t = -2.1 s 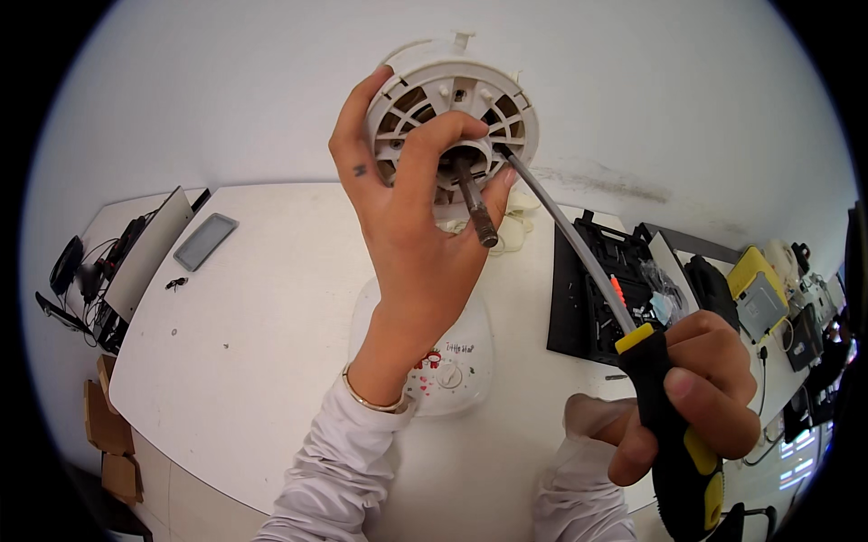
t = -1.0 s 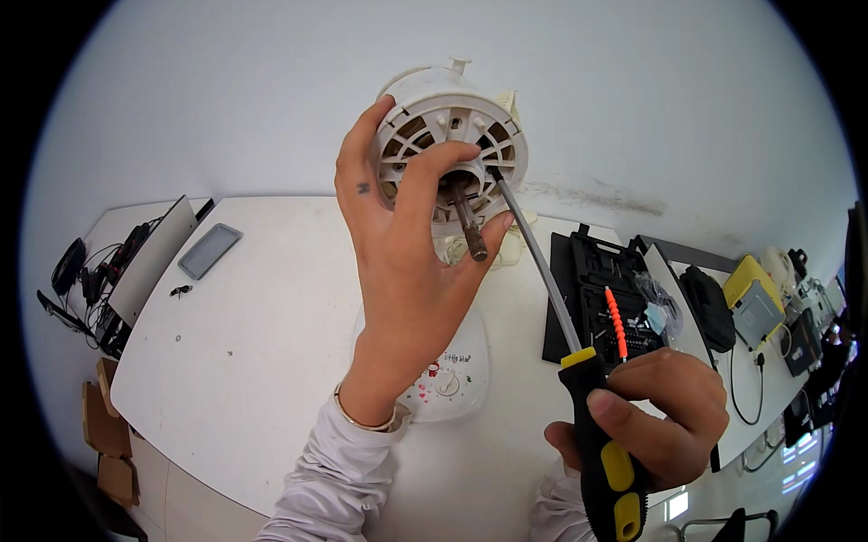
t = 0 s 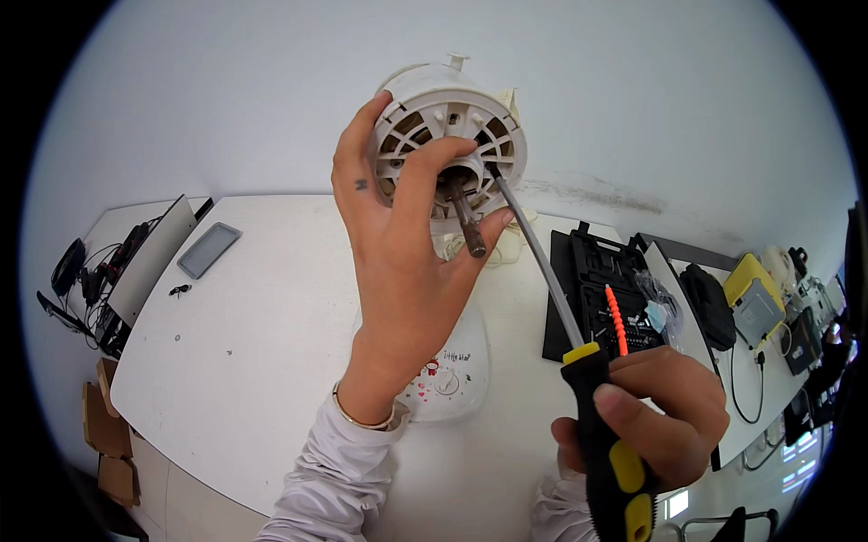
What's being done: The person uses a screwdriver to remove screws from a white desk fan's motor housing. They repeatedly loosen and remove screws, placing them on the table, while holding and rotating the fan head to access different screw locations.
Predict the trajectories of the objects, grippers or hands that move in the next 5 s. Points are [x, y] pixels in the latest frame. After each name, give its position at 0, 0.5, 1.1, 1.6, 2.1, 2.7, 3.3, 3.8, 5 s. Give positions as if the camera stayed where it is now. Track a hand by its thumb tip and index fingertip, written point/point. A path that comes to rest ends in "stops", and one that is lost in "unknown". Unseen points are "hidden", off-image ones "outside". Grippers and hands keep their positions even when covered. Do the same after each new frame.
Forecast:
black and yellow screwdriver: [580, 352] [585, 328] [608, 309] [588, 319] [588, 314] [614, 306] [582, 328] [599, 319] [588, 316]
left hand: [489, 214]/[466, 152] [488, 210]/[466, 156] [457, 188]/[465, 153] [491, 246]/[537, 180] [607, 389]/[650, 354] [615, 366]/[665, 353] [629, 401]/[657, 382] [630, 398]/[667, 385] [595, 404]/[647, 371]
right hand: [541, 420]/[597, 394] [541, 414]/[641, 387] [585, 384]/[661, 370] [582, 403]/[610, 393] [592, 418]/[646, 390] [579, 470]/[695, 476] [584, 519]/outside [591, 499]/[642, 535] [577, 513]/[608, 526]

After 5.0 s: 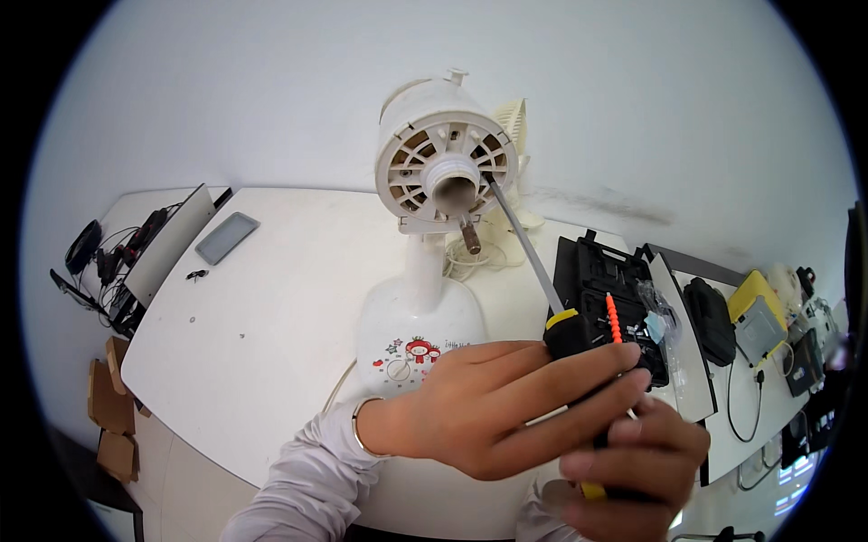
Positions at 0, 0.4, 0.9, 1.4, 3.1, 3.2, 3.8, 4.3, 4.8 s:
black and yellow screwdriver: [562, 321] [553, 320] [535, 318] [539, 324] [548, 335] [547, 335] [536, 334] [553, 344] [541, 380]
left hand: [566, 403]/[613, 376] [565, 385]/[604, 356] [550, 369]/[574, 340] [549, 400]/[608, 373] [579, 395]/[625, 363] [569, 392]/[613, 361] [558, 396]/[600, 371] [557, 407]/[608, 363] [547, 430]/[584, 391]
right hand: [537, 502]/[561, 516] [542, 509]/[587, 525] [523, 461]/[540, 504] [516, 484]/[549, 541] [488, 507]/outside [493, 508]/outside [508, 488]/outside [517, 440]/[552, 489] [621, 441]/[638, 430]

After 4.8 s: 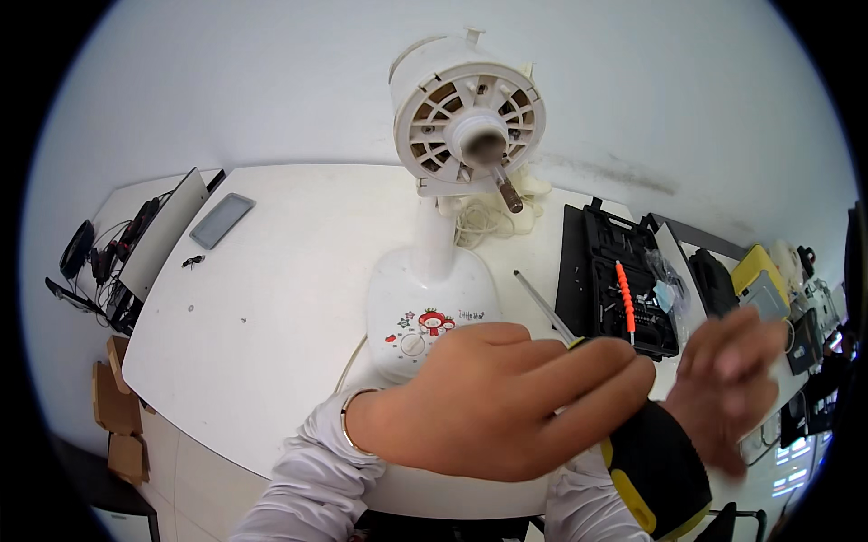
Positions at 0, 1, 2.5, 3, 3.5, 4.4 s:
black and yellow screwdriver: [583, 347] [365, 194] [420, 119] [201, 278] [198, 287] [176, 284]
white desk fan without blades: [443, 194] [448, 193] [466, 192] [451, 185] stops
small metal screw: [515, 134] [517, 131] hidden [276, 340] [248, 316] hidden
left hand: [589, 401]/[629, 357] [413, 137]/[387, 124] [428, 122]/[381, 79] [193, 244]/[199, 240] [186, 259]/[187, 272] [159, 255]/[170, 250]
right hand: [671, 408]/[688, 395] [522, 146]/[532, 138] unknown

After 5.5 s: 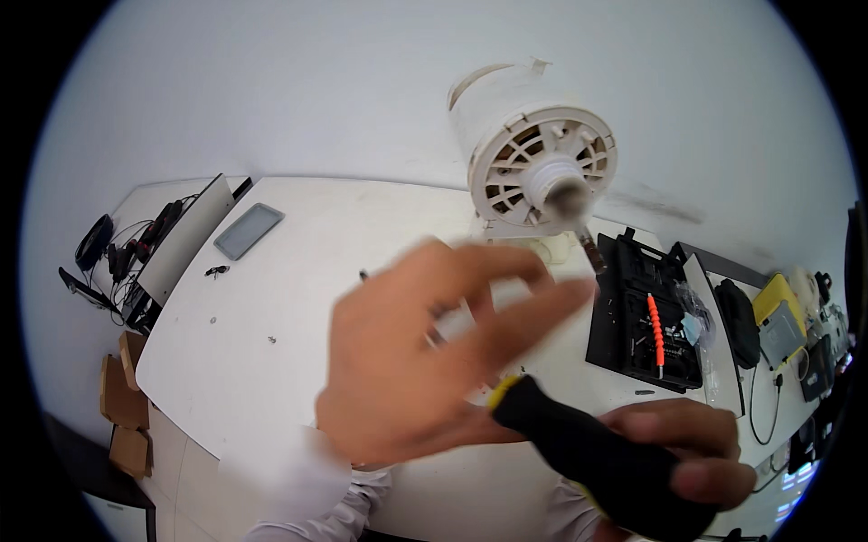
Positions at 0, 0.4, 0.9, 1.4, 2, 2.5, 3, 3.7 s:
black and yellow screwdriver: [505, 393] [634, 385] [707, 354] [680, 343] [663, 352] [680, 339] [675, 332] [691, 325]
left hand: [540, 388]/[563, 281] [489, 209]/[466, 138] [484, 198]/[474, 129] stops
right hand: [574, 539]/[684, 451] outside/[756, 481] [738, 523]/[799, 443] [716, 524]/[792, 444] [667, 519]/[740, 525] [699, 502]/outside [689, 501]/[754, 510] [696, 538]/[805, 457]

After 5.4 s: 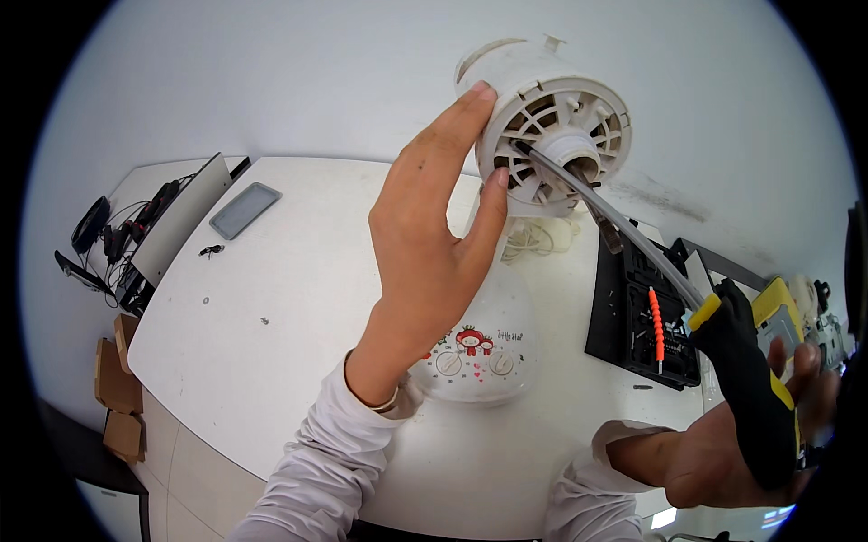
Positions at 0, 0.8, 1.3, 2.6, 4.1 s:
black and yellow screwdriver: [705, 313] [704, 317] [703, 321] [715, 348] [709, 309]
right hand: [721, 491]/[788, 434] [744, 441]/[800, 429] [732, 461]/[797, 470] [718, 469]/[755, 523] [728, 444]/[774, 472]

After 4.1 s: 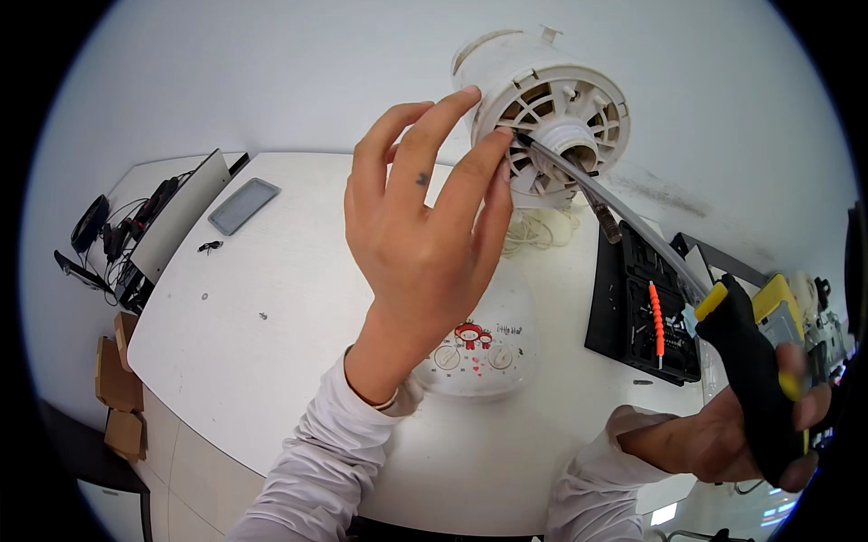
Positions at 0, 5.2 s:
white desk fan without blades: [517, 203] [530, 233]
left hand: [482, 163]/[503, 137] [469, 133]/[490, 128]

